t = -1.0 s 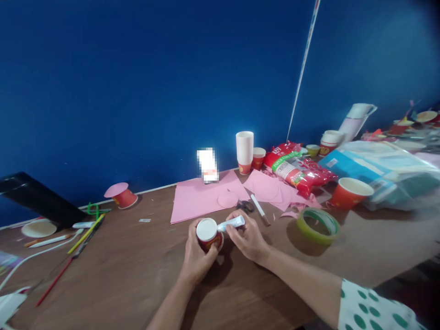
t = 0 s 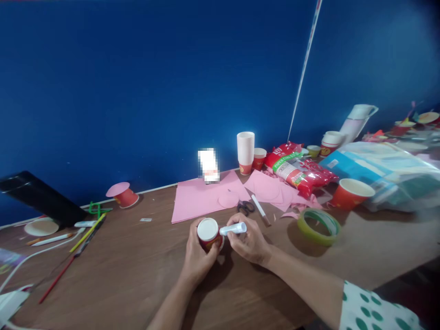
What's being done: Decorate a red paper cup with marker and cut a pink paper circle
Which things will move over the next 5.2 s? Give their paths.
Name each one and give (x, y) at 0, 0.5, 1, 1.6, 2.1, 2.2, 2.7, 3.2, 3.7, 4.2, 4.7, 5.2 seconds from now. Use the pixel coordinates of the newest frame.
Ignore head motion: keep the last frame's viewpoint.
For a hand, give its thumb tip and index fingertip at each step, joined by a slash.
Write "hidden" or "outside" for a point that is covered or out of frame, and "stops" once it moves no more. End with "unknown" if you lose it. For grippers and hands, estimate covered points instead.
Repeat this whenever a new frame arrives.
right hand: (231, 231)/(229, 230) (229, 234)/(227, 231) (228, 236)/(227, 234) (231, 230)/(228, 225) (230, 231)/(225, 223) (231, 231)/(225, 224) (231, 233)/(222, 225) (231, 232)/(224, 225) (229, 232)/(223, 227) (229, 229)/(225, 224) stops

